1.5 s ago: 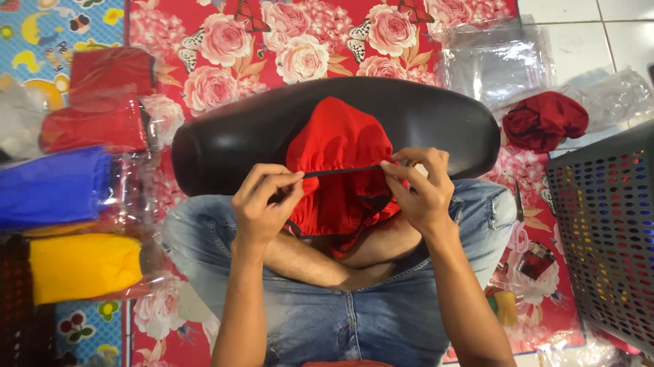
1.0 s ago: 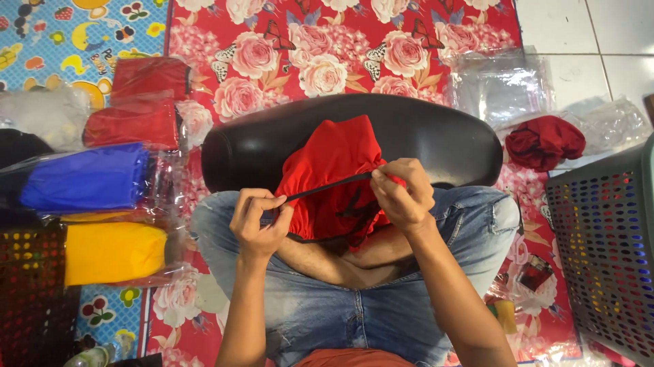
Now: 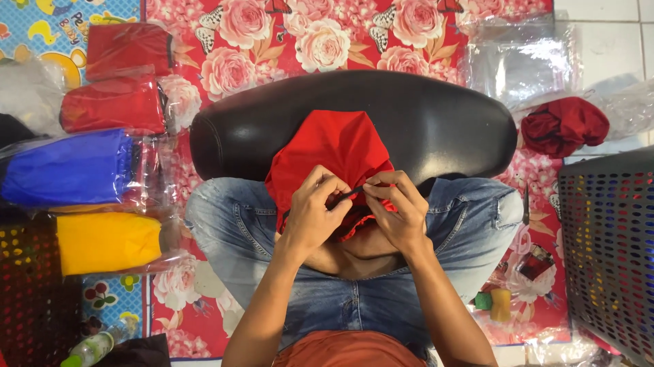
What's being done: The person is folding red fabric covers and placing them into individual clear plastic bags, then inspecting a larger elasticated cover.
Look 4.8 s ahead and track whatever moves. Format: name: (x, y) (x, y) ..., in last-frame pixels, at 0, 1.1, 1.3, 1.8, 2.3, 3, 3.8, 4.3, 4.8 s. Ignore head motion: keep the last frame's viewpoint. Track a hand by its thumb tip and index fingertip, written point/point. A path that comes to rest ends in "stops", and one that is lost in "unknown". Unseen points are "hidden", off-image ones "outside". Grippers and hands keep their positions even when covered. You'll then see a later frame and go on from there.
red fabric cover with black elastic trim: (332, 163) (339, 157) (341, 159) (341, 159) (342, 162) (347, 166) (367, 167) (370, 168) (378, 166)
left hand: (346, 198)/(348, 192) (360, 202)/(356, 193) (363, 196)/(356, 193) (356, 192)/(355, 192) (354, 189)/(356, 194) (347, 185)/(346, 199) (327, 182)/(324, 191) (323, 182)/(321, 191) (337, 200)/(332, 186)
right hand: (366, 186)/(364, 186) (372, 189)/(365, 188) (370, 189)/(365, 189) (369, 193)/(367, 197) (372, 194)/(372, 199) (387, 196)/(386, 195) (423, 163)/(422, 175) (426, 167)/(426, 179) (405, 177)/(406, 183)

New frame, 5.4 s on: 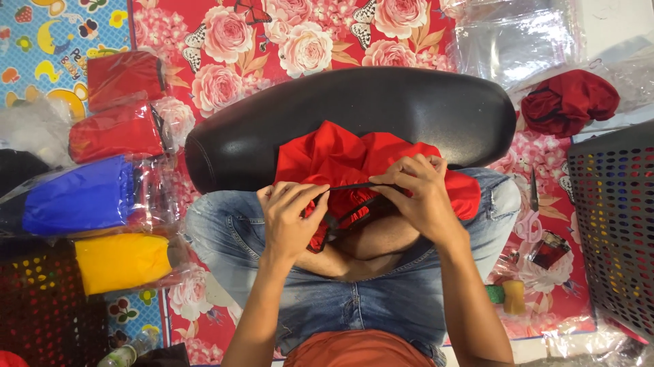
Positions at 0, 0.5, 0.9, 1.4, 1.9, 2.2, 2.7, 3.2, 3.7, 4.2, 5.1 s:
red fabric cover with black elastic trim: (354, 173) (352, 174) (353, 172) (353, 175) (348, 176) stops
left hand: (327, 192)/(330, 189) (324, 197)/(327, 192) (321, 185)/(322, 186) (303, 188)/(306, 192) (284, 198)/(286, 201) (299, 196)/(300, 199) (344, 188)/(341, 186) (314, 183)/(314, 200) (318, 191)/(317, 184) (309, 183)/(317, 179) (275, 190)/(282, 194)
right hand: (377, 184)/(375, 181) (371, 176)/(370, 175) (379, 176)/(375, 170) (399, 163)/(396, 169) (433, 161)/(431, 172) (405, 171)/(404, 172) (384, 188)/(386, 189) (397, 185)/(396, 183) (397, 180)/(395, 171) (401, 174)/(403, 182) (417, 172)/(421, 183)

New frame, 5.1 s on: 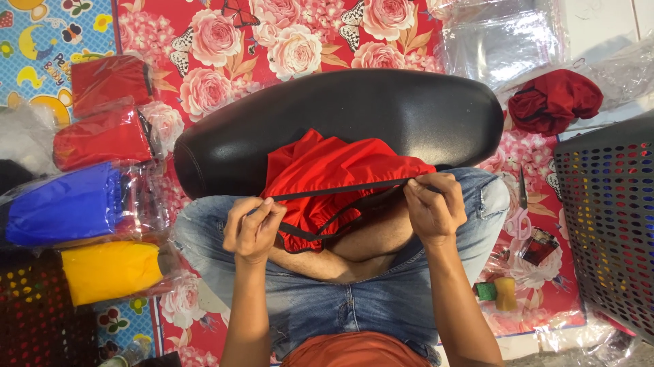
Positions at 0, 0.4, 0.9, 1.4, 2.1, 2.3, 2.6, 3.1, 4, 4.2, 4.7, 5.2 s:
left hand: (265, 195)/(272, 199) (333, 213)/(324, 185) (326, 193)/(323, 195) (293, 186)/(299, 197) (285, 190)/(289, 195) (288, 195)/(289, 195) (348, 198)/(341, 191) (310, 192)/(309, 202) (298, 198)/(302, 211) (297, 196)/(301, 209) (287, 195)/(288, 190) (323, 192)/(324, 200)
right hand: (406, 173)/(410, 184) (379, 176)/(378, 178) (389, 172)/(389, 173) (380, 175)/(379, 184) (392, 173)/(393, 184) (394, 172)/(393, 182) (380, 181)/(382, 186) (392, 174)/(394, 182) (383, 179)/(382, 200) (384, 179)/(385, 200) (384, 182)/(388, 184) (378, 181)/(381, 188)

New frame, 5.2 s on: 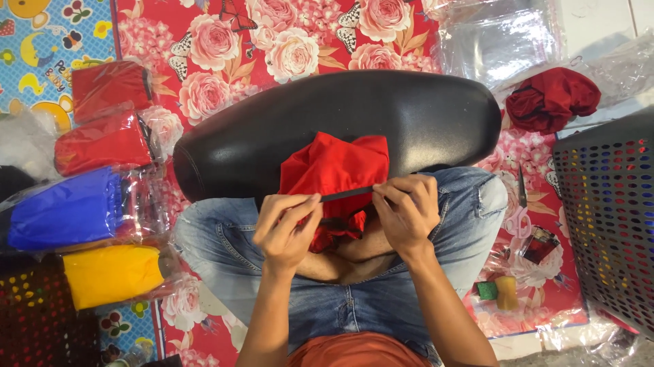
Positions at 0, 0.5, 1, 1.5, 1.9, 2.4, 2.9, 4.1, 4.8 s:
left hand: (320, 193)/(321, 200) (287, 198)/(292, 208) (305, 204)/(305, 207) (309, 203)/(310, 199) (325, 209)/(312, 180) (308, 198)/(311, 204) (283, 212)/(286, 217) (296, 203)/(293, 198) (269, 205)/(271, 206)
right hand: (375, 181)/(377, 188) (386, 176)/(388, 187) (371, 183)/(372, 187) (370, 186)/(369, 189) (375, 184)/(376, 189) (383, 177)/(380, 183) (378, 176)/(379, 187) (360, 193)/(363, 175) (367, 187)/(367, 194)

